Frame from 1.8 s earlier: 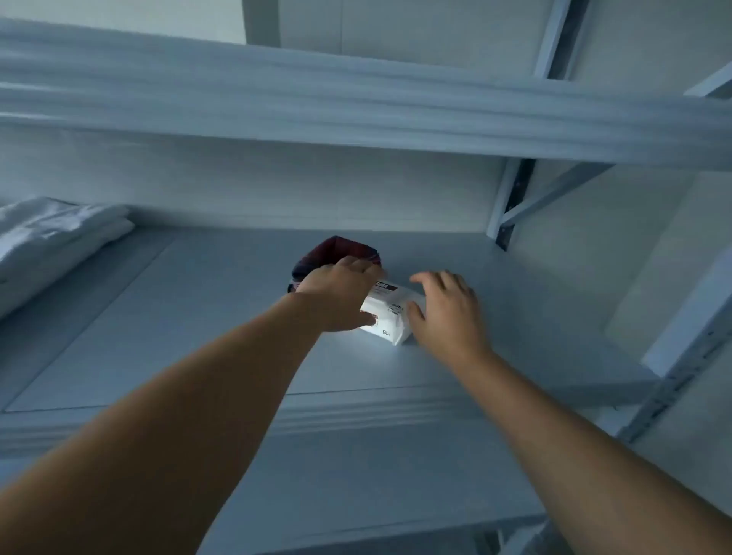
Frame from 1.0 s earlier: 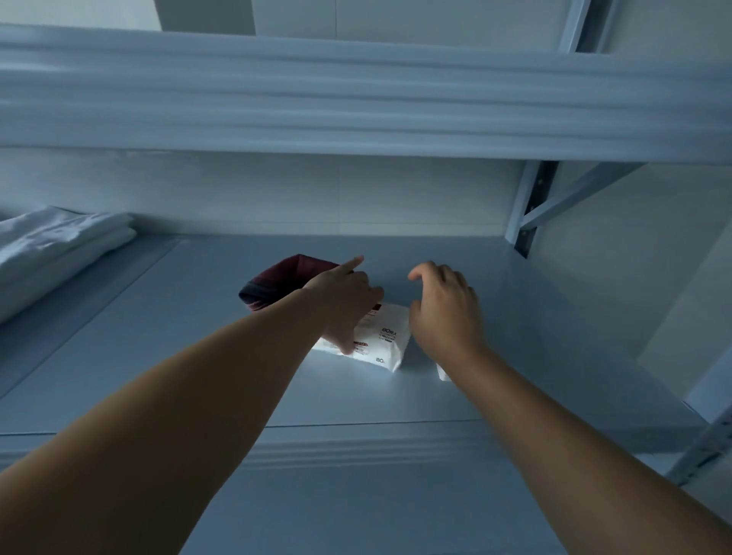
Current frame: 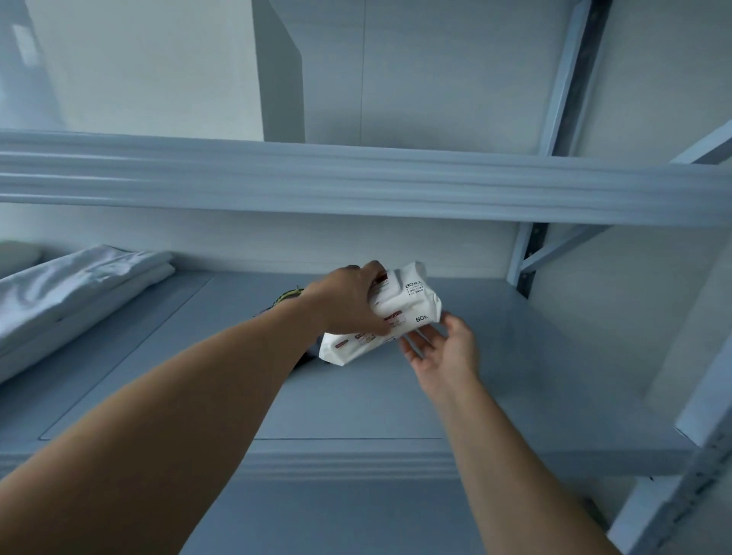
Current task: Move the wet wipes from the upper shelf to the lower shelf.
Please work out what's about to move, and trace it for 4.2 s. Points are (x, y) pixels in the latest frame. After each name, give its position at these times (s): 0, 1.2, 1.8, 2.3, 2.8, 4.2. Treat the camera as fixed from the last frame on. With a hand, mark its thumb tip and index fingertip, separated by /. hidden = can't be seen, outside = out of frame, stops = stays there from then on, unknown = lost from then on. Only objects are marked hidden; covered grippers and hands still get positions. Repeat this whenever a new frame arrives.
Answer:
white pack of wet wipes: (383, 312) (386, 343) (392, 321) (442, 324) (563, 396) hidden
left hand: (392, 329)/(384, 281) (386, 369)/(407, 306) (396, 352)/(415, 276) (443, 358)/(465, 281) (568, 436)/(602, 351) unknown
right hand: (437, 315)/(425, 308) (444, 353)/(432, 345) (455, 332)/(440, 321) (502, 341)/(485, 331) (661, 438)/(632, 421) unknown

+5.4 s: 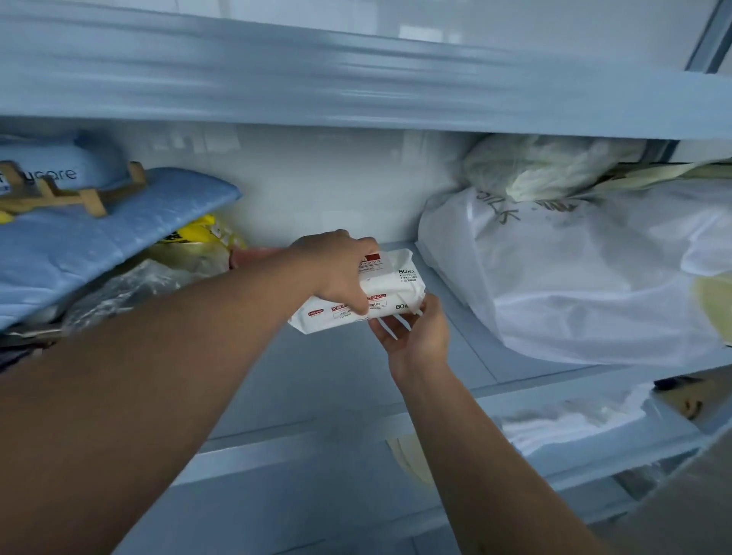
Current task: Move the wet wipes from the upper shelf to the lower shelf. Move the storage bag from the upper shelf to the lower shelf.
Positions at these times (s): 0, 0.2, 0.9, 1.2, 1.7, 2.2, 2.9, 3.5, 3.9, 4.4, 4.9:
white pack of wet wipes: (361, 289) (370, 287) (350, 410) (303, 487) (252, 543) (210, 543) (177, 497) (175, 490) (167, 490) stops
left hand: (368, 311)/(372, 260) (382, 308)/(381, 255) (359, 466)/(354, 380) (307, 554)/(309, 453) outside/(256, 505) outside/(210, 515) (173, 531)/(182, 481) (144, 521)/(166, 480) outside/(111, 554) outside unknown
right hand: (413, 297)/(396, 290) (422, 292)/(406, 287) (416, 429)/(391, 415) (369, 512)/(346, 497) (310, 552)/(291, 541) (242, 528)/(235, 530) (186, 495)/(194, 500) (190, 493)/(204, 485) (161, 553)/(169, 525) outside outside

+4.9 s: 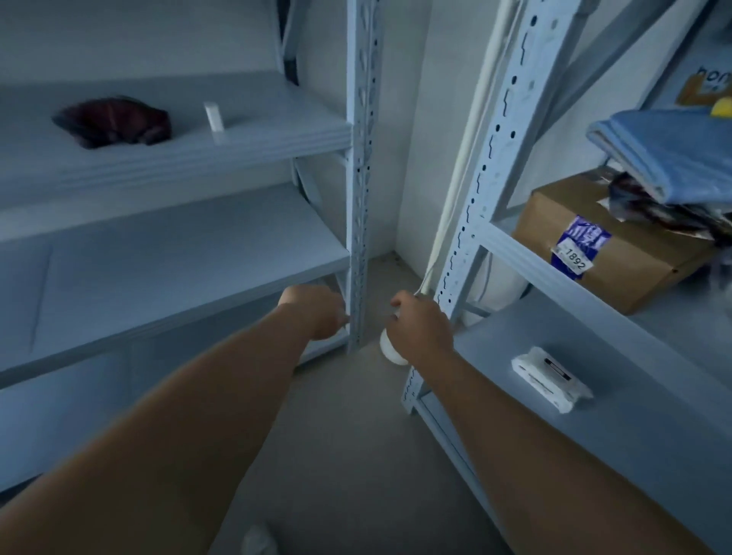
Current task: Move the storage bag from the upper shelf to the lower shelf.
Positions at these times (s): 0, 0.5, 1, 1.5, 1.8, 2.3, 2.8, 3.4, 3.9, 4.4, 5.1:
dark red and navy storage bag: (114, 121) (114, 121) (114, 121) (126, 115) (129, 117) (100, 100) (99, 99) (152, 95) (303, 172) (486, 301) (596, 403)
left hand: (346, 312)/(339, 304) (222, 203)/(216, 204) (136, 128)/(127, 114) (116, 111)/(108, 88) (114, 117)/(119, 104) (59, 66)/(68, 74) (55, 79)/(63, 68) (103, 71)/(111, 60) (271, 145)/(280, 132) (467, 278)/(482, 270) (583, 392)/(615, 389)
right hand: (395, 311)/(394, 306) (254, 208)/(264, 196) (186, 133)/(184, 122) (152, 91)/(143, 83) (155, 90)/(142, 81) (140, 83)/(139, 98) (130, 89)/(116, 86) (192, 87)/(175, 88) (345, 177)/(329, 176) (540, 309)/(515, 317) (644, 436)/(635, 431)

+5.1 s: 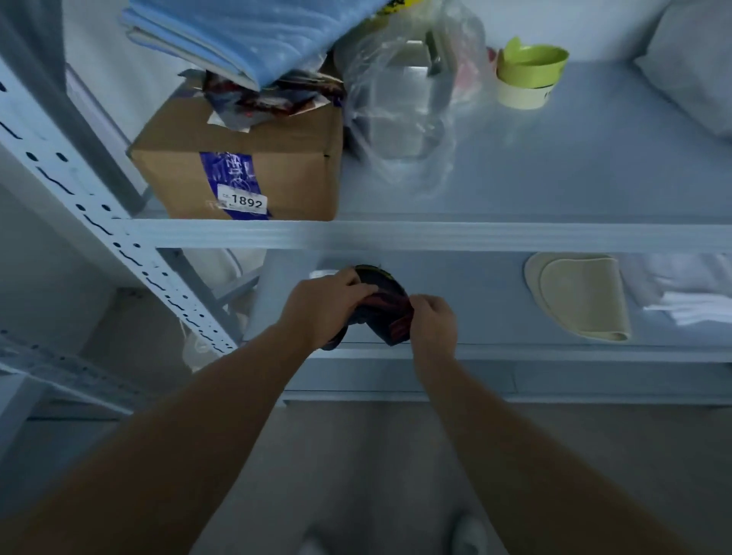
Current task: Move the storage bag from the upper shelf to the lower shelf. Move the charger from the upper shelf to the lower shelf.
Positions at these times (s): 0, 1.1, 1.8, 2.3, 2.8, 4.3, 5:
dark red and navy storage bag: (376, 303) (404, 281) (396, 279) stops
left hand: (362, 308)/(377, 283) (397, 292)/(403, 278) (360, 312)/(344, 302) (208, 408)/(184, 402) outside outside outside
right hand: (417, 299)/(411, 301) (417, 296)/(419, 288) (391, 304)/(394, 289) (264, 369)/(267, 347) outside outside outside

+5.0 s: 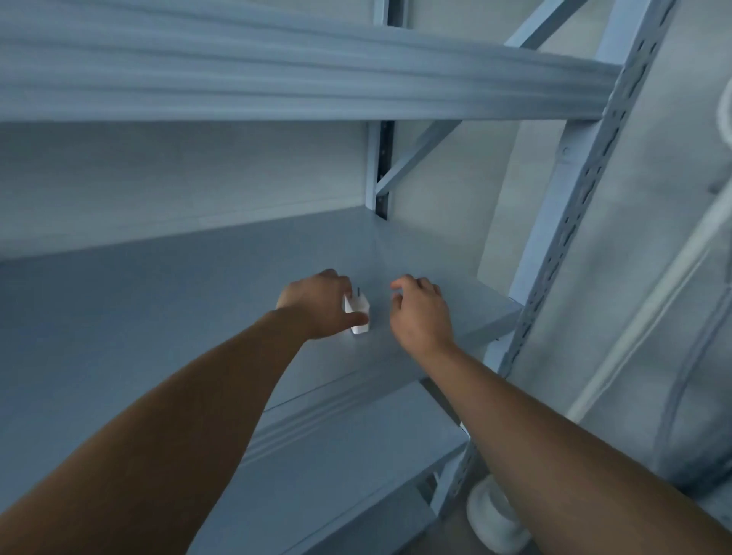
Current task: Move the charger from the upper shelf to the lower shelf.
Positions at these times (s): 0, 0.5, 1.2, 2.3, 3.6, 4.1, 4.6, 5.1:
small white charger: (358, 312) (450, 320) outside outside outside outside stops
left hand: (366, 314)/(350, 290) (459, 327)/(438, 296) outside outside outside outside outside outside
right hand: (400, 296)/(396, 287) (491, 327)/(480, 318) outside outside outside outside outside outside

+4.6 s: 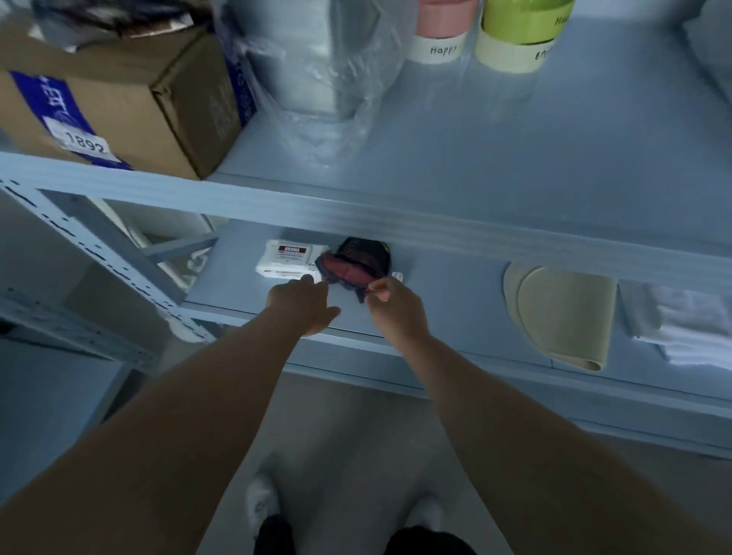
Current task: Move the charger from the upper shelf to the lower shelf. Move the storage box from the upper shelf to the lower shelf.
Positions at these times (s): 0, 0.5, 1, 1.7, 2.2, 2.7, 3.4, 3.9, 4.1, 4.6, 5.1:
left hand: (339, 307)/(322, 289) (160, 339)/(139, 337) outside unknown
right hand: (373, 299)/(368, 290) (202, 314)/(198, 309) outside unknown

